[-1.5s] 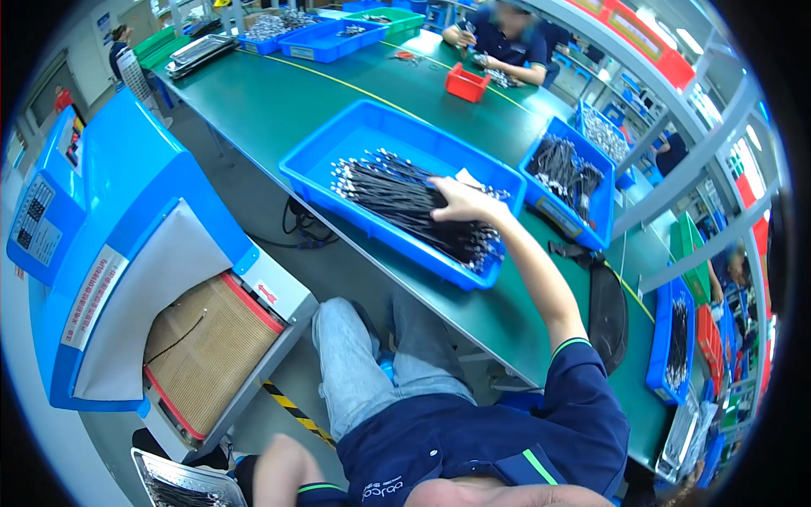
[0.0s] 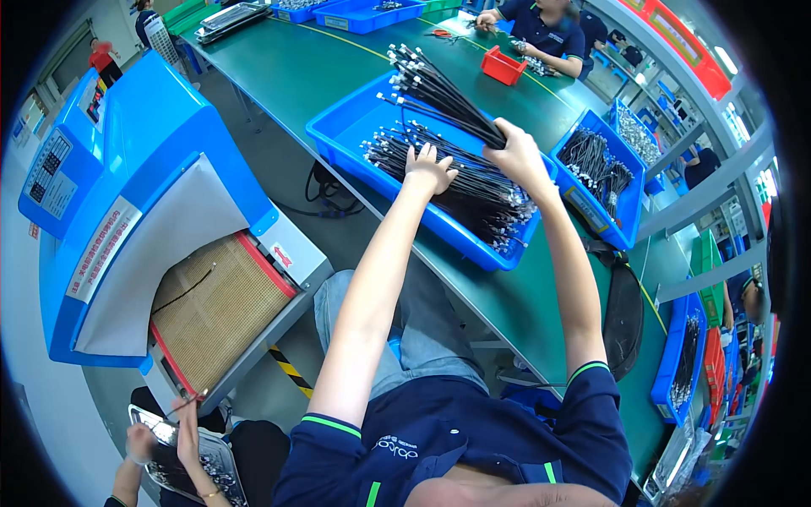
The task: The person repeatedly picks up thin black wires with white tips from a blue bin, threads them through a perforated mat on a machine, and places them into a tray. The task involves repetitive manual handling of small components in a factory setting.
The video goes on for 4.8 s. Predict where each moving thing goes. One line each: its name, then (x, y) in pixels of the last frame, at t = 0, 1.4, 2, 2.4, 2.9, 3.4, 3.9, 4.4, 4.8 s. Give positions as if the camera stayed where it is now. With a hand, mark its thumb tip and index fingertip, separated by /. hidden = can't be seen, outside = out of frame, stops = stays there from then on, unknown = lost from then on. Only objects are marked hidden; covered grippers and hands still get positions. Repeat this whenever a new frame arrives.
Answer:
bundle of black wires: (456, 101) (375, 374) (386, 377) stops
black wire with white tips: hidden hidden hidden (361, 343) (380, 327) (387, 319) stops
left hand: (457, 171)/(449, 155) (354, 370)/(350, 358) (336, 367)/(337, 358) (330, 358)/(334, 354) (337, 354)/(339, 350) (344, 351)/(341, 346) (348, 348)/(343, 340) (347, 345)/(341, 341) (351, 346)/(348, 340)
right hand: (483, 148)/(490, 131) (406, 381)/(393, 359) (395, 356)/(393, 353) (391, 337)/(386, 333) (362, 344)/(349, 334) (365, 342)/(362, 336) stops

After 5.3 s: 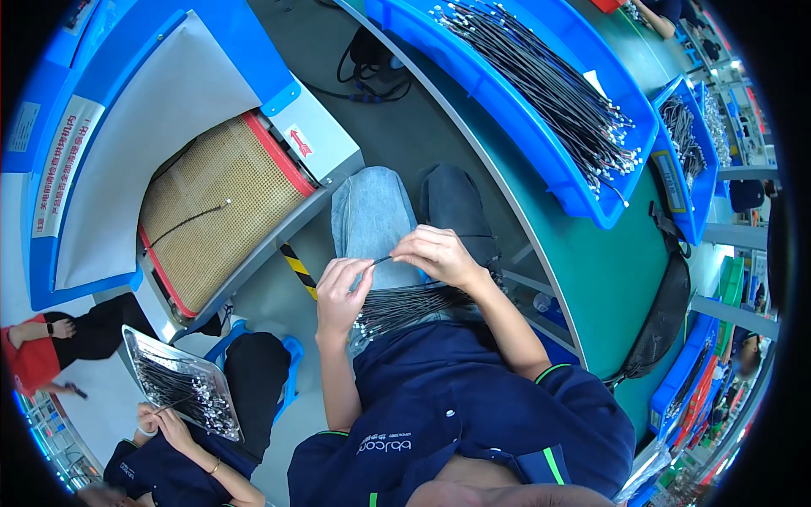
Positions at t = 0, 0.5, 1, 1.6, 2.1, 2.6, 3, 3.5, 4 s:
black wire with white tips: (431, 243) (430, 246) (362, 244) (360, 249) (356, 253) (272, 187) (231, 175) (228, 162) (228, 162)
left hand: (369, 268)/(368, 262) (368, 268)/(368, 263) (289, 285)/(287, 281) (276, 292)/(273, 288) (276, 289)/(273, 285) (210, 211)/(207, 207) (189, 188)/(185, 186) (178, 182)/(165, 164) (354, 284)/(353, 273)
right hand: (398, 261)/(397, 254) (396, 262)/(394, 253) (431, 233)/(431, 223) (434, 233)/(437, 225) (437, 239)/(440, 229) (353, 187)/(357, 180) (295, 185)/(298, 178) (322, 205)/(323, 191) (420, 296)/(425, 288)

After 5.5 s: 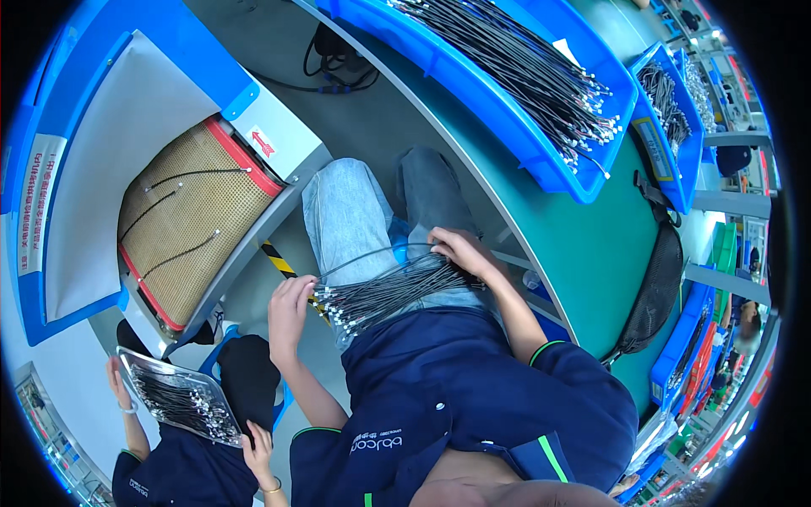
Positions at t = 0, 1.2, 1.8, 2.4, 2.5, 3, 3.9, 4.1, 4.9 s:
black wire with white tips: (376, 251) (412, 245) (432, 236) (428, 236) (427, 236) (423, 236) (340, 248) (339, 247) (336, 259)
left hand: (311, 286)/(311, 280) (348, 275)/(346, 272) (367, 263)/(361, 259) (365, 266)/(360, 259) (363, 266)/(360, 261) (361, 267)/(359, 262) (271, 292)/(267, 290) (269, 294)/(265, 292) (260, 298)/(256, 295)
right hand: (433, 250)/(432, 242) (412, 252)/(407, 241) (393, 260)/(385, 250) (393, 260)/(382, 250) (391, 262)/(382, 251) (386, 261)/(382, 251) (411, 227)/(408, 219) (412, 226)/(409, 216) (412, 241)/(415, 233)

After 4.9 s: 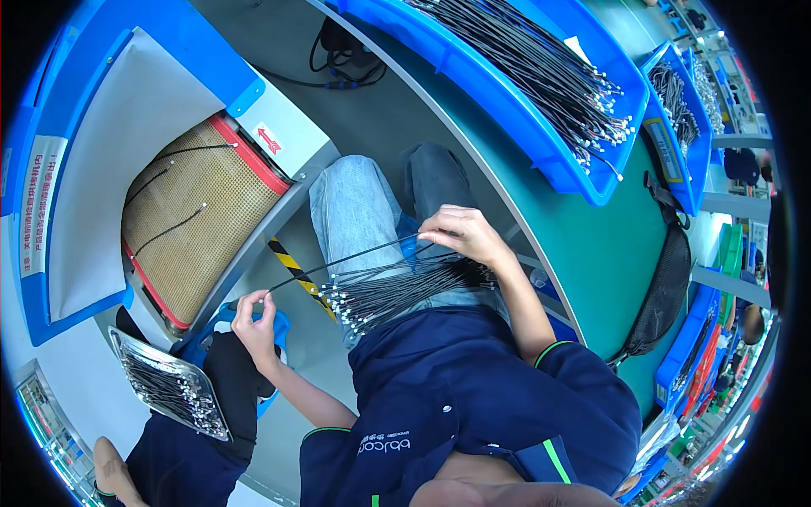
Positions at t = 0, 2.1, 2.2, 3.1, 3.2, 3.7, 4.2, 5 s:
black wire with white tips: (345, 259) (183, 191) stops
black wire with white tips: hidden (394, 268) (395, 270) (411, 249) (410, 250) (407, 241) (404, 244) (329, 252)
left hand: (267, 297)/(262, 294) (312, 270)/(308, 256) (322, 273)/(318, 259) (348, 275)/(344, 265) (344, 275)/(340, 267) (349, 274)/(344, 269) (348, 275)/(346, 270) (275, 299)/(272, 296)
right hand: (422, 241)/(424, 232) (408, 271)/(411, 263) (409, 271)/(411, 263) (369, 266)/(365, 257) (369, 265)/(367, 257) (368, 271)/(363, 261) (367, 268)/(369, 259) (407, 227)/(405, 217)

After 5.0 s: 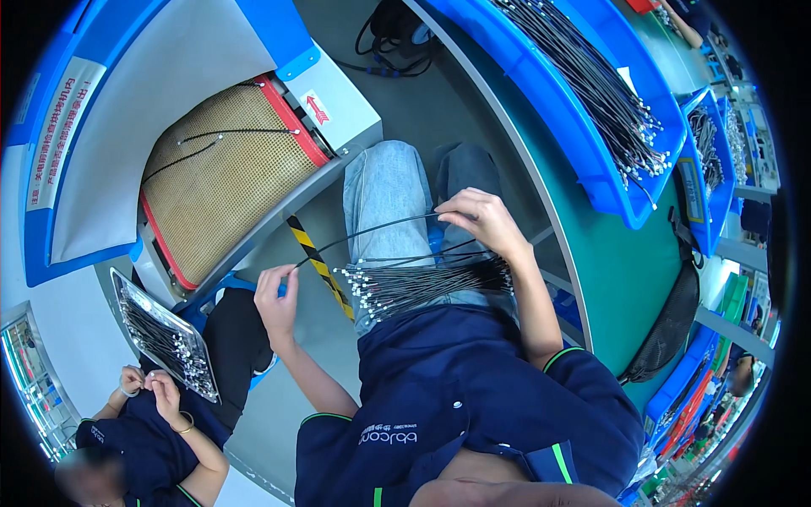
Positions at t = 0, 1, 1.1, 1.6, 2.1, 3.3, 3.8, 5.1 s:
black wire with white tips: (364, 231) (359, 239) (359, 240) (354, 239) (260, 168) (239, 132) stops
black wire with white tips: hidden hidden hidden hidden hidden hidden (430, 249) (449, 242)
left hand: (294, 271)/(291, 268) (284, 277)/(281, 274) (285, 278)/(282, 275) (279, 272)/(276, 270) (207, 194)/(204, 192) (351, 261)/(350, 246) (357, 256)/(352, 245) (387, 259)/(385, 252)
right hand: (443, 220)/(441, 209) (442, 222)/(443, 215) (441, 223)/(441, 214) (439, 228)/(442, 220) (341, 169)/(343, 162) (434, 264)/(437, 258) (439, 255)/(439, 249) (412, 252)/(410, 244)

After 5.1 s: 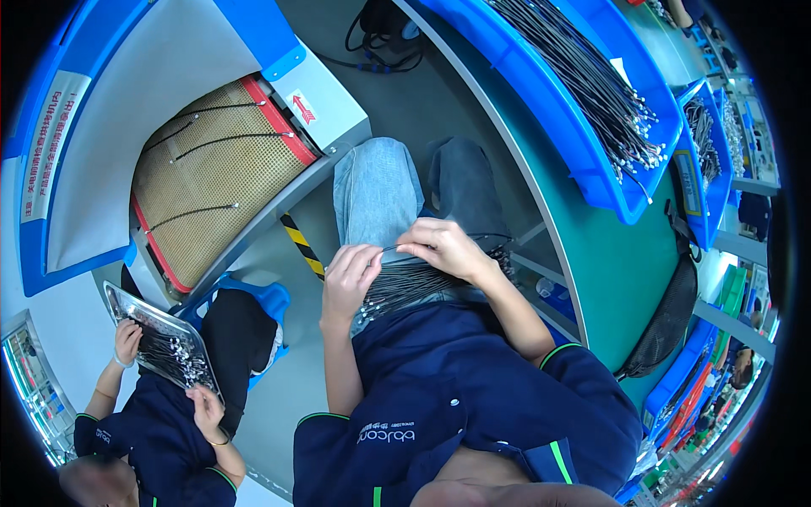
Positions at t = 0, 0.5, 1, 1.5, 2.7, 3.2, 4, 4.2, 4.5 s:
black wire with white tips: (440, 240) (429, 237) (364, 230) (360, 239) (300, 200) (238, 160) (228, 151) stops
left hand: (377, 258)/(376, 250) (357, 257)/(356, 252) (291, 271)/(287, 267) (281, 275)/(277, 270) (226, 235)/(222, 230) (186, 177)/(184, 174) (173, 177)/(161, 165) (252, 227)/(246, 213) (343, 261)/(342, 250)
right hand: (403, 250)/(400, 242) (410, 245)/(406, 237) (443, 220)/(441, 209) (440, 221)/(442, 211) (386, 190)/(391, 184) (305, 167)/(308, 159) (349, 189)/(348, 178) (407, 247)/(409, 238) (420, 266)/(423, 259)

